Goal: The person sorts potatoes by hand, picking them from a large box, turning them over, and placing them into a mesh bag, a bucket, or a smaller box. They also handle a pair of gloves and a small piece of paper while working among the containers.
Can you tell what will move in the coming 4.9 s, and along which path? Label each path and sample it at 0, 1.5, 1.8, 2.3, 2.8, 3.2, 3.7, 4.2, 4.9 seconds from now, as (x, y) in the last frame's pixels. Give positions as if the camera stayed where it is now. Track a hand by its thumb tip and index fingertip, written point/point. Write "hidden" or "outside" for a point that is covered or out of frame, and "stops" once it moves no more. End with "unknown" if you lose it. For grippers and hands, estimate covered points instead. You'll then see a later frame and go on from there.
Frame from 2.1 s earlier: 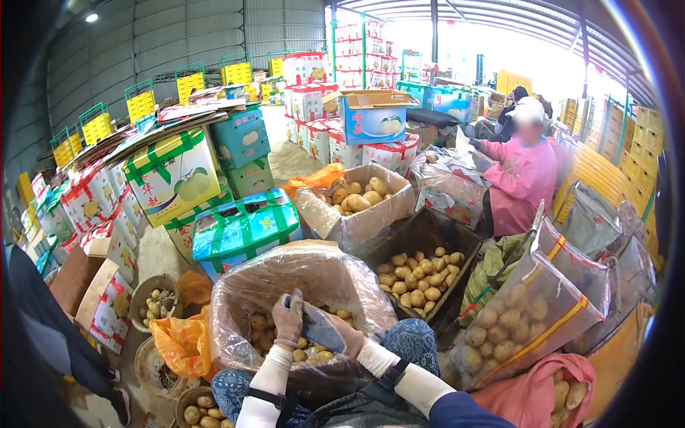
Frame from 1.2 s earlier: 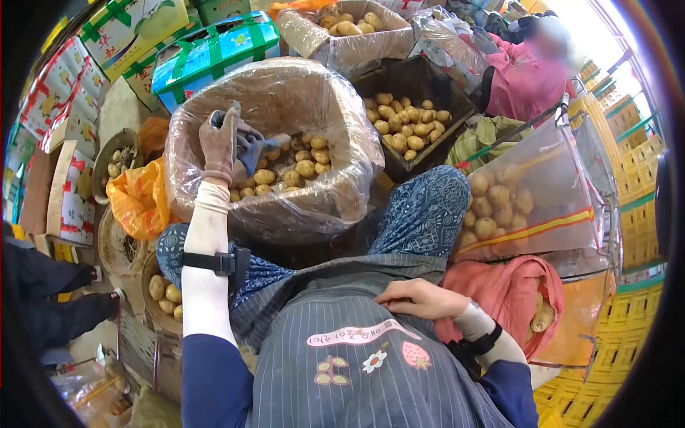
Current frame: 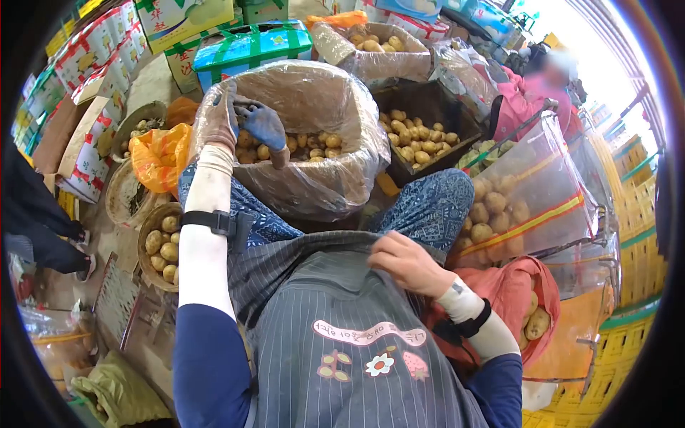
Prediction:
blue and grey work glove: (264, 127) (263, 129) (270, 129) (274, 130) (282, 130) (292, 128) stops
left hand: (229, 87)/(234, 88) (233, 91)/(234, 87) (241, 85)/(243, 82) (249, 84)/(251, 80) (265, 80)/(268, 84) (280, 80)/(284, 79) (285, 80)/(291, 79) (283, 81)/(290, 80) (277, 79)/(282, 80)
right hand: (378, 272)/(373, 265) (390, 315)/(388, 306) (393, 313)/(382, 306) (407, 306)/(406, 301) (401, 301)/(399, 296) (384, 283)/(383, 279) (373, 269)/(372, 265) (375, 274)/(372, 270) (436, 200)/(430, 193)

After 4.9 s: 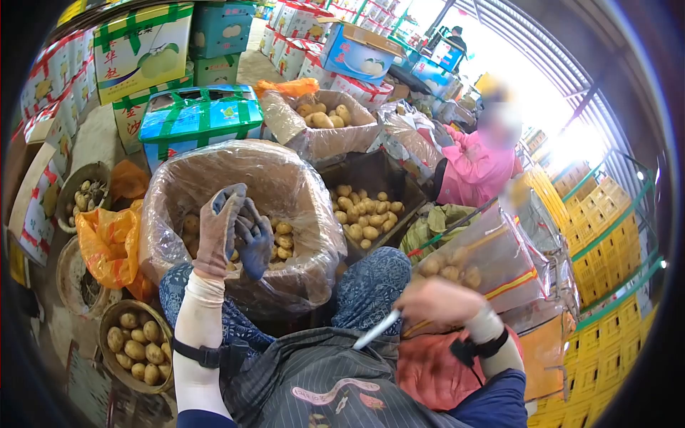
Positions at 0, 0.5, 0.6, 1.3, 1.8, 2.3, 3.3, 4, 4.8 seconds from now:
blue and grey work glove: (255, 244) (259, 235) (258, 235) (247, 228) (251, 232) (256, 240) (273, 228) (300, 235) (306, 230)
small white piece of paper: (377, 330) (423, 173) (427, 173) hidden hidden hidden hidden hidden hidden
left hand: (240, 192)/(243, 189) (239, 198)/(237, 187) (235, 198)/(232, 184) (219, 185)/(218, 183) (227, 184)/(229, 182) (234, 191)/(235, 193) (236, 172)/(253, 170) (304, 222)/(303, 228) (308, 232)/(313, 232)
right hand: (406, 311)/(400, 304) (419, 180)/(415, 182) (422, 179)/(418, 181) (437, 177)/(431, 176) (359, 334)/(336, 334) (397, 355)/(400, 350) (309, 262)/(297, 244) (305, 219)/(306, 209) (315, 237)/(310, 239)

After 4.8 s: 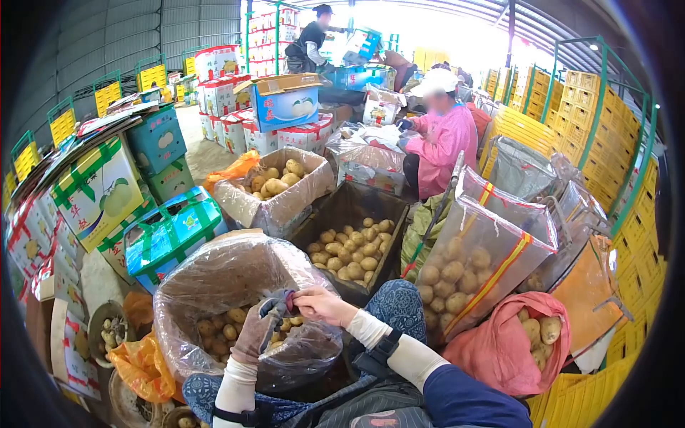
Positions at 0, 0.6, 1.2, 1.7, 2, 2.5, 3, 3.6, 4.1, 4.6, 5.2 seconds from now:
blue and grey work glove: (281, 305) (305, 309) (291, 304) (276, 307) (279, 318) (289, 285) (284, 285) (286, 283) (298, 270) hidden hidden
left hand: (281, 307)/(287, 304) (300, 329)/(304, 331) (303, 329)/(306, 328) (276, 312)/(280, 314) (286, 310)/(290, 317) (296, 314)/(299, 313) (297, 319)/(302, 313) (294, 318)/(299, 320) (292, 323)/(298, 324) (267, 334)/(267, 319) (271, 316)/(267, 315)
right hand: (294, 306)/(290, 310) (315, 284)/(317, 288) (284, 294)/(277, 289) (271, 294)/(262, 296) (270, 308)/(260, 310) (276, 265)/(267, 278) (278, 253)/(262, 260) (287, 292)/(281, 287) (300, 269)/(284, 270) (292, 248)/(290, 246) (307, 286)/(302, 263)

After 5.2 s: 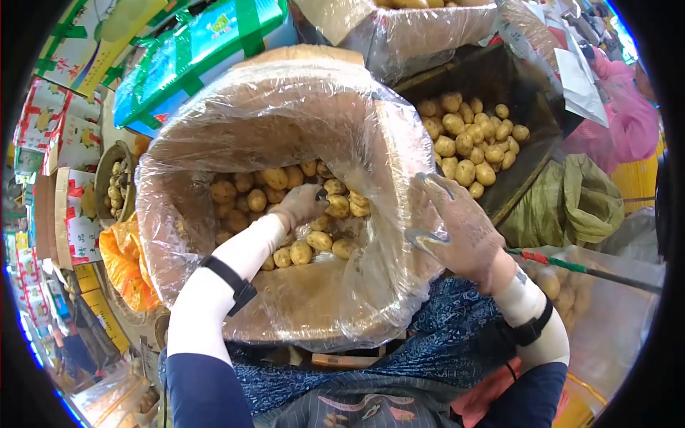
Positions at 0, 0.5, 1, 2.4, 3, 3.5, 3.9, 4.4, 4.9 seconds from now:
round yellow potato: hidden hidden (328, 216) (319, 351) hidden hidden hidden hidden hidden
large oblong potato: hidden hidden hidden hidden hidden hidden hidden (304, 214) (460, 285)
left hand: (325, 205)/(319, 196) (335, 221)/(337, 196) (343, 244)/(329, 198) (326, 385)/(292, 309) (140, 359)/(115, 333) (265, 236)/(274, 223) (258, 230)/(263, 223) (299, 223)/(299, 202) (279, 268)/(277, 253)
right hand: (417, 234)/(428, 180) (440, 242)/(440, 184) (466, 269)/(473, 211) (342, 365)/(319, 315) (422, 307)/(411, 280) (419, 344)/(407, 286) (435, 332)/(420, 279) (417, 336)/(407, 262) (463, 327)/(455, 234)

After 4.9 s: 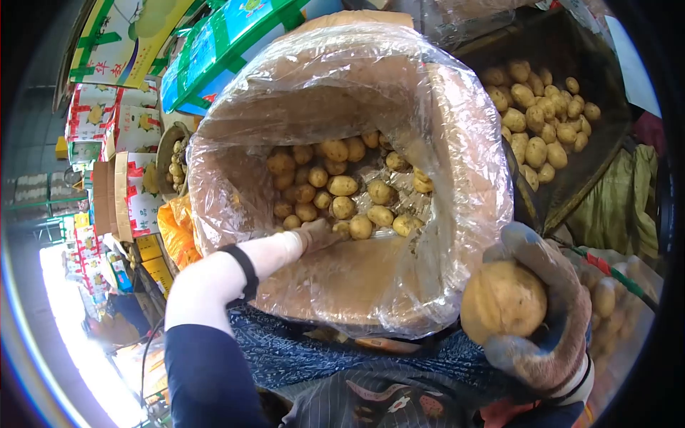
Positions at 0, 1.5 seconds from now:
large oblong potato: (503, 303) (510, 279)
left hand: (335, 243)/(335, 227) (247, 184)/(309, 187)
right hand: (488, 362)/(512, 232) (475, 340)/(522, 218)

